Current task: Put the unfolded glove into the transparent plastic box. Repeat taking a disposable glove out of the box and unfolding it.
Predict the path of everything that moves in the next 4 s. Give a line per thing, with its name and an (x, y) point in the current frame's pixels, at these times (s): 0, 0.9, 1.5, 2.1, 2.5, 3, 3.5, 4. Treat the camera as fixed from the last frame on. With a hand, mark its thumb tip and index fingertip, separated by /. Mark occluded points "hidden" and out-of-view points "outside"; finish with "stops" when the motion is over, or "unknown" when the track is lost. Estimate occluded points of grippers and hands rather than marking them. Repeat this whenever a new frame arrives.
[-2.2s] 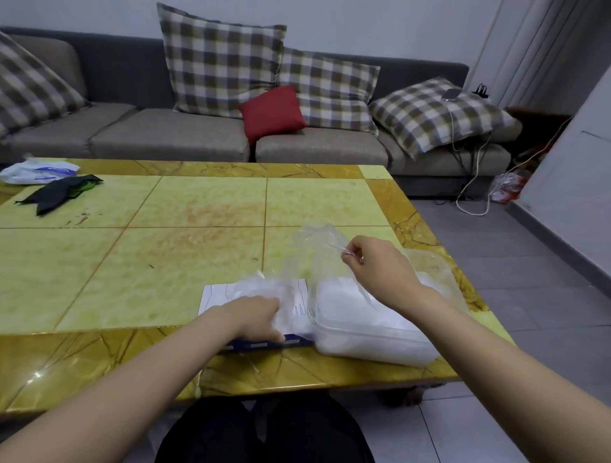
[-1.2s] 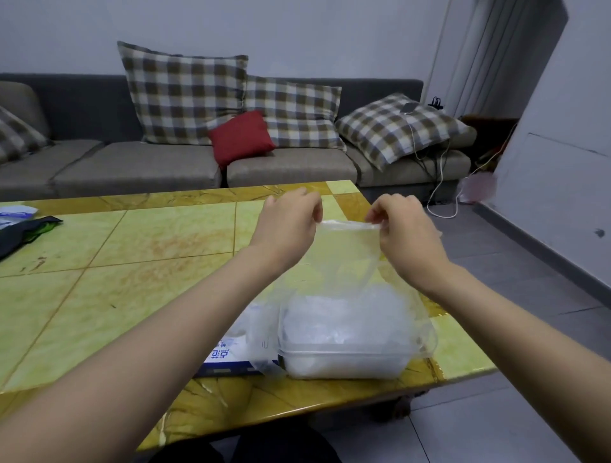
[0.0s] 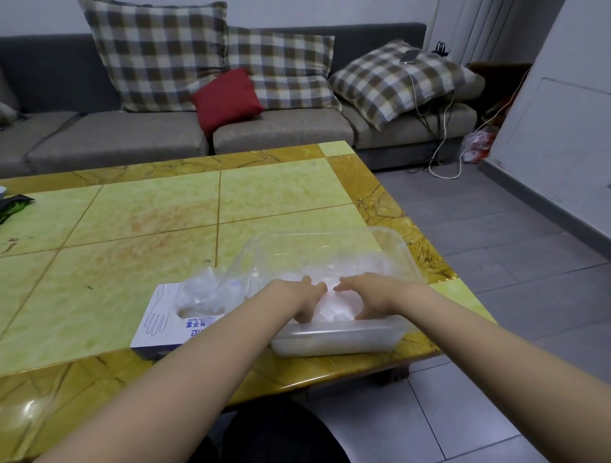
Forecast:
clear disposable glove: (205, 291) (205, 291) (229, 302) (233, 265) (263, 251) (287, 259) (292, 259) (289, 287)
left hand: (299, 311)/(324, 283) (227, 259)/(237, 241) (228, 323)/(231, 301) (204, 281)/(204, 292) (246, 302)/(230, 307) (276, 310)/(263, 291) (248, 268)/(249, 276) (259, 283)/(260, 288)
right hand: (351, 317)/(331, 283) (251, 277)/(243, 253) (224, 289)/(232, 291) (263, 258)/(265, 263) (242, 270)/(251, 282) (303, 274)/(301, 288) (333, 254)/(336, 295) (302, 276)/(292, 258)

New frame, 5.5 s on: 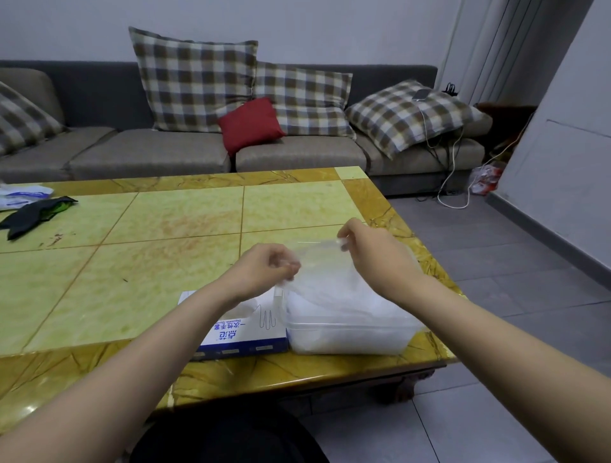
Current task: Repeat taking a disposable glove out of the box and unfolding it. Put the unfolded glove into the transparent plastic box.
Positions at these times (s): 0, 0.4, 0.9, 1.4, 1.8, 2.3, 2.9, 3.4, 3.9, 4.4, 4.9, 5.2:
clear disposable glove: (323, 277) (331, 267) (336, 231) (325, 247) (327, 244) (346, 245) (355, 274) (345, 309) hidden hidden hidden hidden
clear disposable glove: hidden hidden (235, 293) (235, 293) (235, 293) (235, 293) (235, 293) (235, 293) (227, 294) (220, 295) (222, 309) (223, 298)
left hand: (299, 264)/(300, 266) (327, 262)/(325, 235) (319, 188)/(319, 194) (312, 207)/(316, 214) (295, 210)/(300, 209) (301, 257)/(308, 260) (341, 283)/(344, 262) (308, 320)/(335, 293) (289, 238)/(300, 225) (219, 305)/(222, 307) (226, 314)/(228, 306) (219, 314)/(217, 323)
right hand: (355, 235)/(343, 232) (351, 235)/(343, 237) (378, 200)/(378, 202) (354, 244)/(353, 223) (363, 232)/(367, 227) (393, 264)/(374, 272) (365, 266)/(350, 254) (365, 324)/(349, 289) (315, 251)/(304, 244) (240, 310)/(242, 276) (244, 293)/(241, 295) (261, 272)/(248, 272)

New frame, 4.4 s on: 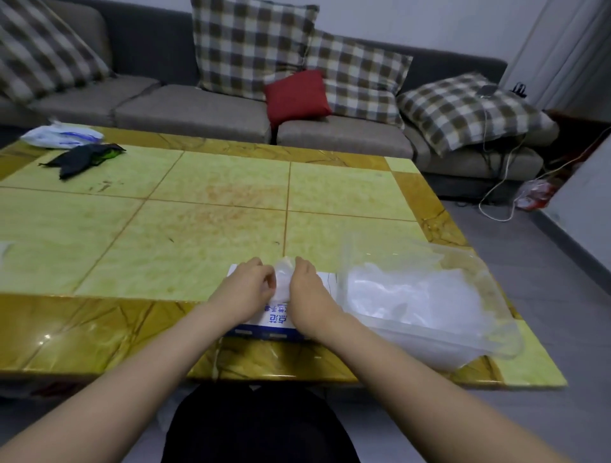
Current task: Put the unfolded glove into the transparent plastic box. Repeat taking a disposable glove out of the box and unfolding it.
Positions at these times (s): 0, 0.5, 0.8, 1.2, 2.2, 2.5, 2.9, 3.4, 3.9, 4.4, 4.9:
clear disposable glove: (283, 277) (284, 292) (290, 282) (304, 261) (331, 276) (343, 275) (365, 260) (391, 240) (415, 211) (477, 206) (425, 246)
left hand: (271, 284)/(273, 287) (277, 295)/(278, 287) (271, 295)/(266, 302) (274, 294)/(264, 308) (315, 264)/(308, 266) (300, 318)/(296, 301) (296, 315)/(302, 294) (394, 204)/(396, 210) (390, 180)/(397, 185) (385, 157)/(398, 160) (409, 206)/(423, 187)
right hand: (294, 295)/(298, 259) (300, 277)/(295, 278) (323, 259)/(307, 257) (354, 232)/(341, 230) (390, 221)/(378, 228) (407, 224)/(393, 229) (437, 200)/(422, 205) (431, 177)/(431, 168) (414, 220)/(407, 215) (533, 152)/(510, 155) (441, 267)/(416, 256)

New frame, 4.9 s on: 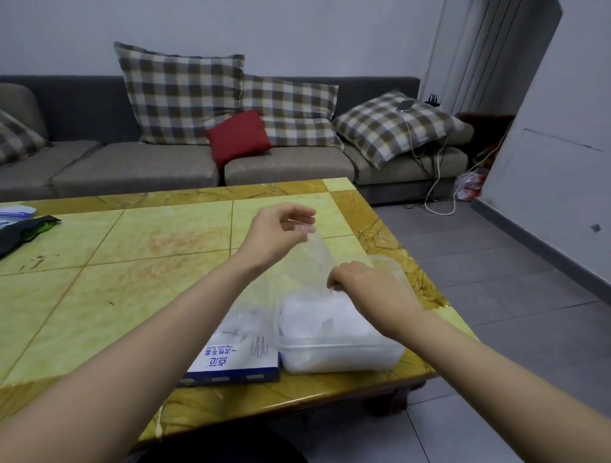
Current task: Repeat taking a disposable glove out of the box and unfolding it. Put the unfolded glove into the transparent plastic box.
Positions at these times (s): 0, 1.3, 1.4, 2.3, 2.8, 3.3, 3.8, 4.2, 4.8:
clear disposable glove: (310, 267) (334, 321) (334, 323) hidden hidden hidden hidden hidden hidden
clear disposable glove: (246, 310) (246, 310) (246, 310) (219, 283) (216, 272) (267, 269) (328, 231) (317, 279) (331, 309)
left hand: (306, 232)/(315, 214) (315, 336)/(328, 304) (308, 328)/(325, 307) (234, 263)/(242, 253) (243, 237)/(248, 244) (280, 238)/(280, 242) (300, 205)/(301, 208) (259, 268)/(288, 270) (315, 319)/(325, 293)
right hand: (345, 279)/(324, 273) (361, 326)/(337, 303) (360, 332)/(338, 309) (245, 288)/(260, 265) (286, 220)/(284, 226) (324, 243)/(321, 233) (399, 193)/(370, 175) (352, 289)/(334, 294) (348, 321)/(336, 293)

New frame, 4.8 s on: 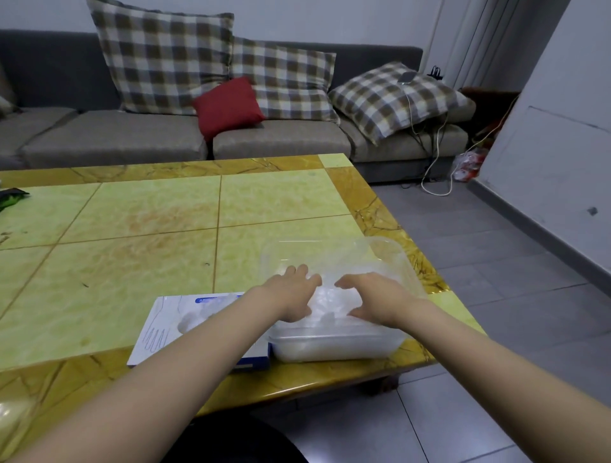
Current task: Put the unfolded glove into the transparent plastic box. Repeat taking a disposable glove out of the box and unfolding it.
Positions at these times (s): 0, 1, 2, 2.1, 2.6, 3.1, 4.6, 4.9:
clear disposable glove: hidden hidden (201, 324) (202, 324) (215, 305) (221, 298) (295, 259) (295, 253)
left hand: (309, 305)/(320, 276) (268, 254)/(283, 237) (215, 345)/(210, 306) (216, 344)/(209, 304) (213, 345)/(202, 302) (200, 294)/(198, 298) (291, 243)/(297, 243) (272, 234)/(274, 235)
right hand: (345, 307)/(332, 277) (301, 248)/(292, 240) (219, 328)/(216, 312) (219, 324)/(215, 301) (241, 272)/(232, 268) (246, 269)/(247, 280) (300, 256)/(314, 230) (334, 214)/(337, 228)

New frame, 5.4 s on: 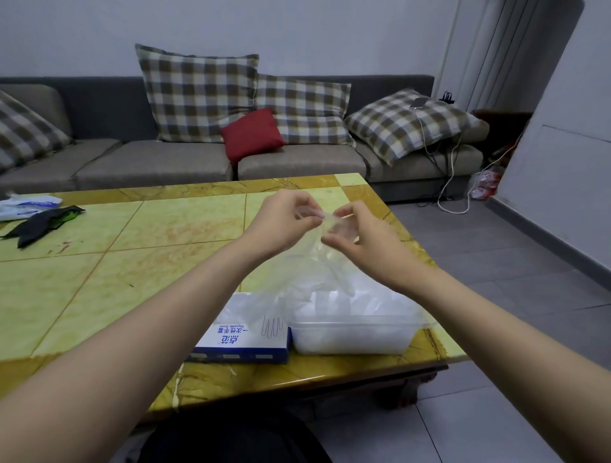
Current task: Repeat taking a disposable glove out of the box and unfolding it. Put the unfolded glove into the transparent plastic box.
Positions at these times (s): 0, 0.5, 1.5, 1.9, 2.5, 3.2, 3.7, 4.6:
clear disposable glove: (310, 263) (320, 253) (328, 285) (344, 292) (345, 311) hidden hidden hidden
clear disposable glove: hidden (234, 304) (234, 304) (234, 304) (234, 304) (234, 300) (234, 297) (277, 272)
left hand: (321, 215)/(323, 216) (305, 218)/(303, 202) (290, 273)/(312, 283) (332, 287)/(341, 268) (317, 322)/(336, 294) (226, 286)/(233, 275) (232, 334)/(234, 316) (295, 238)/(291, 210)
right hand: (321, 234)/(333, 217) (346, 230)/(350, 231) (348, 302)/(348, 299) (352, 284)/(344, 266) (366, 320)/(351, 296) (238, 296)/(237, 276) (260, 275)/(252, 273) (329, 213)/(315, 215)

